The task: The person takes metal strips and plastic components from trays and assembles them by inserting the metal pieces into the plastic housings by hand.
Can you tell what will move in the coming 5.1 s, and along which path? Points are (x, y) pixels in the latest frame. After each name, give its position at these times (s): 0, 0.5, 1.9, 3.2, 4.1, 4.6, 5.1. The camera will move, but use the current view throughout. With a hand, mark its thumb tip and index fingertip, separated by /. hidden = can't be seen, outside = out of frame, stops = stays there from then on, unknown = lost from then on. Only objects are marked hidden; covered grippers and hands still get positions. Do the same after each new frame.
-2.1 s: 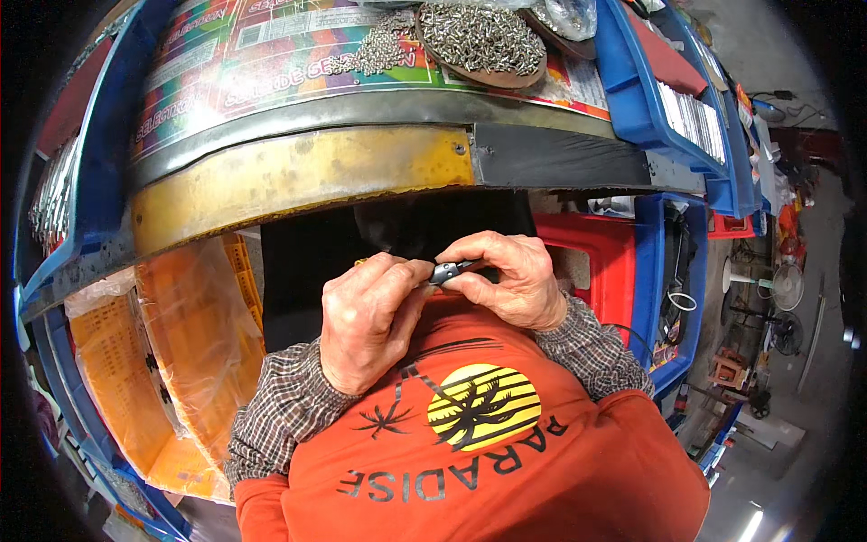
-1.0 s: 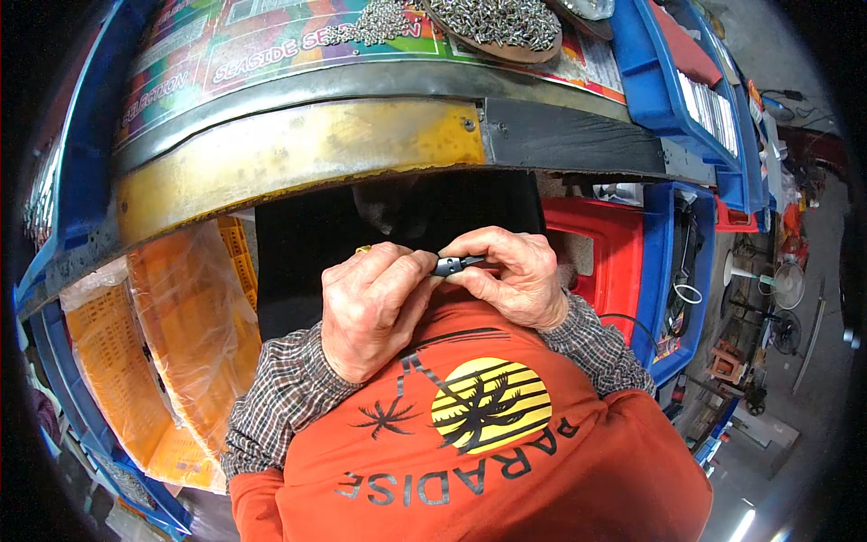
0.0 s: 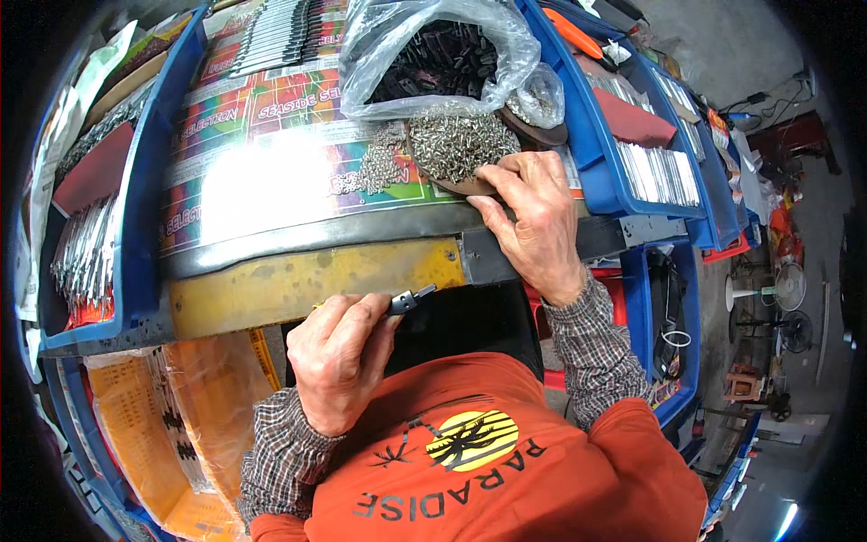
metal strip assembly with black plastic housing: (401, 302) (403, 305) (423, 329) (442, 311) (438, 313) (443, 300) (442, 310)
left hand: (387, 317)/(385, 302) (388, 321)/(386, 306) (414, 341)/(412, 326) (426, 324)/(433, 306) (420, 328)/(428, 310) (424, 318)/(433, 298) (421, 325)/(425, 310)
right hand: (482, 200)/(484, 172) (479, 200)/(485, 183) (435, 330)/(437, 315) (441, 303)/(431, 307) (438, 304)/(429, 310) (437, 289)/(432, 297) (455, 297)/(441, 293)

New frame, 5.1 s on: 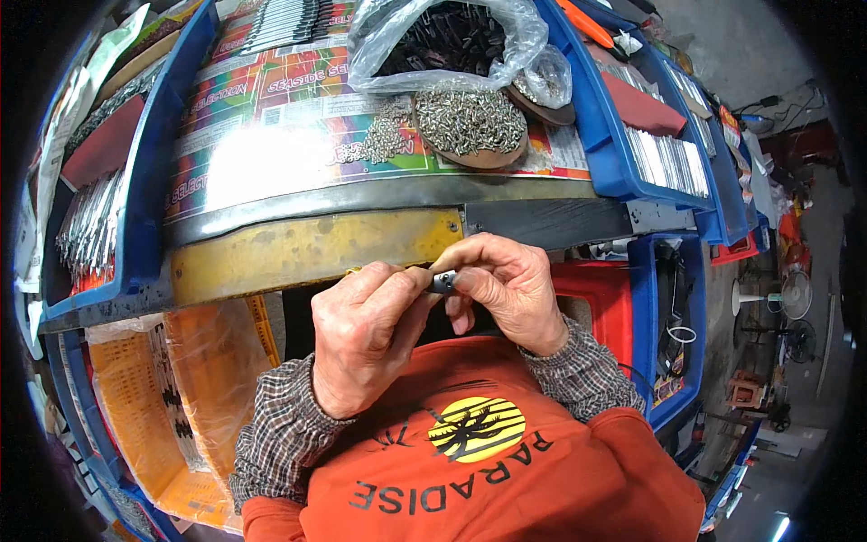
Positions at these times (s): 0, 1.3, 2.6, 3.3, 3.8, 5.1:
metal strip assembly with black plastic housing: (442, 282) (434, 315) (428, 312) (429, 316) (430, 317) (430, 326)
left hand: (421, 297)/(425, 280) (415, 325)/(418, 312) (405, 328)/(412, 310) (410, 335)/(415, 312) (411, 330)/(416, 311) (405, 345)/(413, 321)
right hand: (455, 268)/(442, 264) (448, 300)/(429, 304) (442, 297)/(419, 307) (433, 305)/(421, 307) (432, 311)/(422, 309) (436, 330)/(424, 317)

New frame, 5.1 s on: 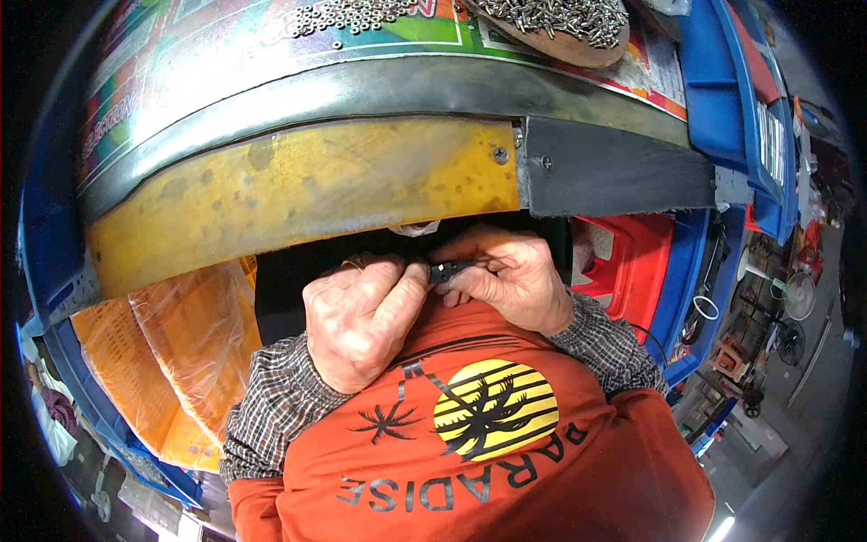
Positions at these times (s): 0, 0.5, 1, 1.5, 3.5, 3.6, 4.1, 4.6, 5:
metal strip assembly with black plastic housing: (440, 272) (438, 273) (445, 284) (439, 286) (462, 294) (467, 301) (438, 255) (422, 240) (423, 243)
left hand: (406, 295)/(418, 268) (410, 294)/(418, 269) (421, 298)/(424, 280) (428, 299)/(426, 284) (437, 307)/(442, 294) (436, 306)/(442, 293) (408, 264)/(412, 255) (389, 256)/(388, 240) (394, 260)/(391, 248)
right hand: (448, 279)/(432, 257) (445, 271)/(438, 252) (461, 269)/(462, 258) (453, 282)/(455, 274) (469, 306)/(467, 268) (489, 311)/(495, 264) (571, 90)/(596, 46) (566, 87)/(575, 46) (555, 82)/(567, 45)

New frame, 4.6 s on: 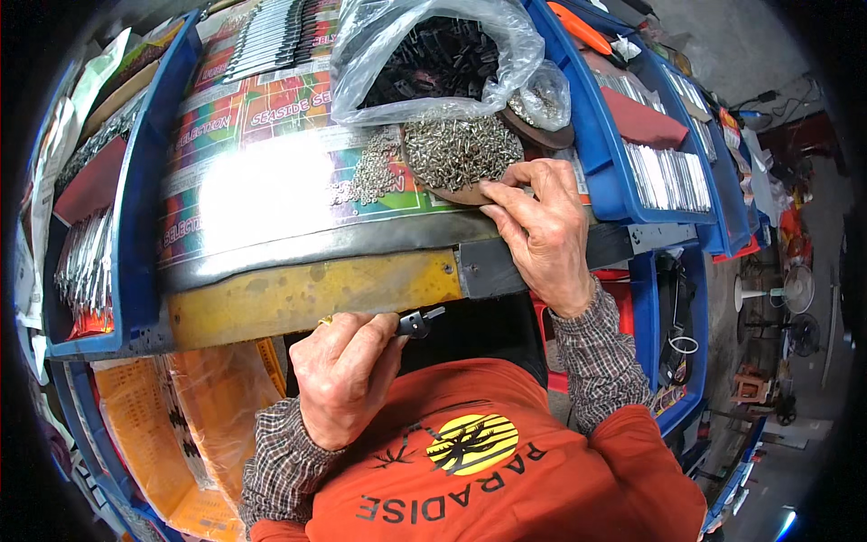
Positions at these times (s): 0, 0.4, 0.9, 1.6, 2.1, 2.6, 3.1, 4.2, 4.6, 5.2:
metal strip assembly with black plastic housing: (410, 324) (411, 327) (410, 332) (425, 346) (429, 352) (425, 353) (423, 334) (263, 80) (276, 71) (263, 77)
left hand: (391, 337)/(389, 323) (394, 339)/(391, 327) (393, 343)/(389, 332) (415, 354)/(411, 344) (413, 359)/(416, 345) (407, 361)/(414, 345) (400, 342)/(401, 331) (255, 92)/(263, 75) (263, 82)/(275, 67) (276, 125)/(286, 106)
right hand: (491, 211)/(490, 183) (484, 210)/(483, 185) (478, 205)/(478, 188) (442, 336)/(446, 324) (443, 344)/(443, 332) (443, 356)/(437, 338) (463, 327)/(461, 307) (720, 387)/(709, 391) (726, 382)/(716, 386) (719, 414)/(714, 416)

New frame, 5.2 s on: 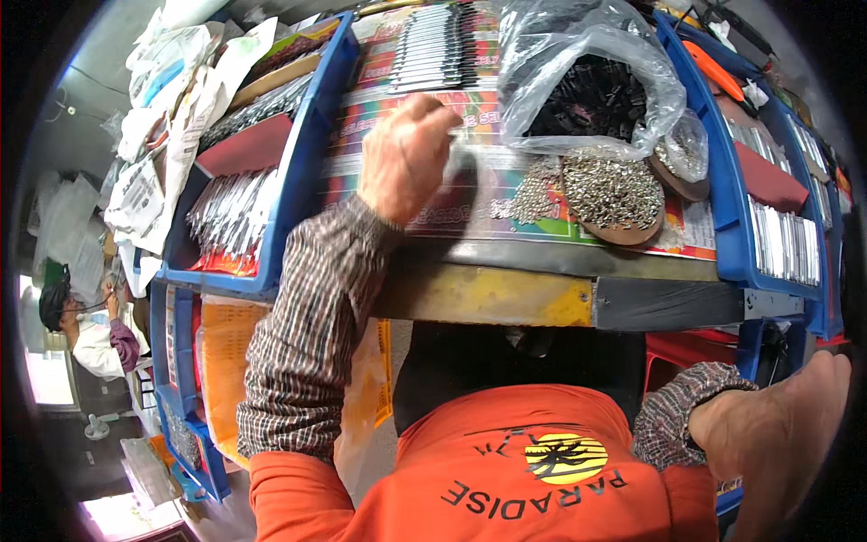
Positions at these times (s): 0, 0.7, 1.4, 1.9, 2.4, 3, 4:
pointed silver metal strip: hidden hidden (257, 171) (225, 156) (292, 176) (405, 219) (441, 253)
left hand: (440, 136)/(450, 121) (252, 183)/(249, 177) (239, 180)/(238, 174) (220, 168)/(216, 158) (293, 197)/(289, 190) (404, 232)/(403, 227) (435, 272)/(438, 259)
right hand: (760, 493)/(756, 495) (753, 521)/(752, 523) unknown

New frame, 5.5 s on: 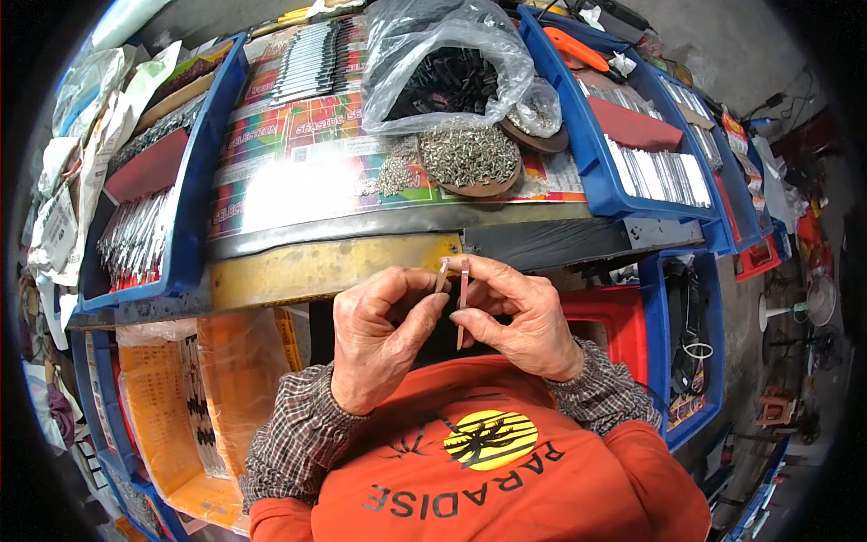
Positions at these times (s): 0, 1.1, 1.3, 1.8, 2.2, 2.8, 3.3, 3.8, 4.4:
pointed silver metal strip: (440, 280) (444, 302) (442, 300) (448, 305) (463, 317) (436, 284) (397, 270) stops
flat silver metal strip: (462, 304) (452, 310) (450, 308) (452, 310) (469, 322) (440, 289) (400, 275) stops
left hand: (437, 297)/(437, 289) (442, 304)/(450, 297) (441, 304)/(451, 299) (447, 301)/(455, 300) (456, 335)/(458, 323) (436, 296)/(434, 277) (394, 284)/(392, 268) unknown
right hand: (458, 316)/(446, 256) (448, 322)/(433, 269) (449, 321)/(433, 269) (459, 311)/(442, 263) (474, 320)/(464, 306) (472, 250)/(468, 242) (466, 89)/(469, 79) (458, 88)/(463, 73) (447, 82)/(455, 71)

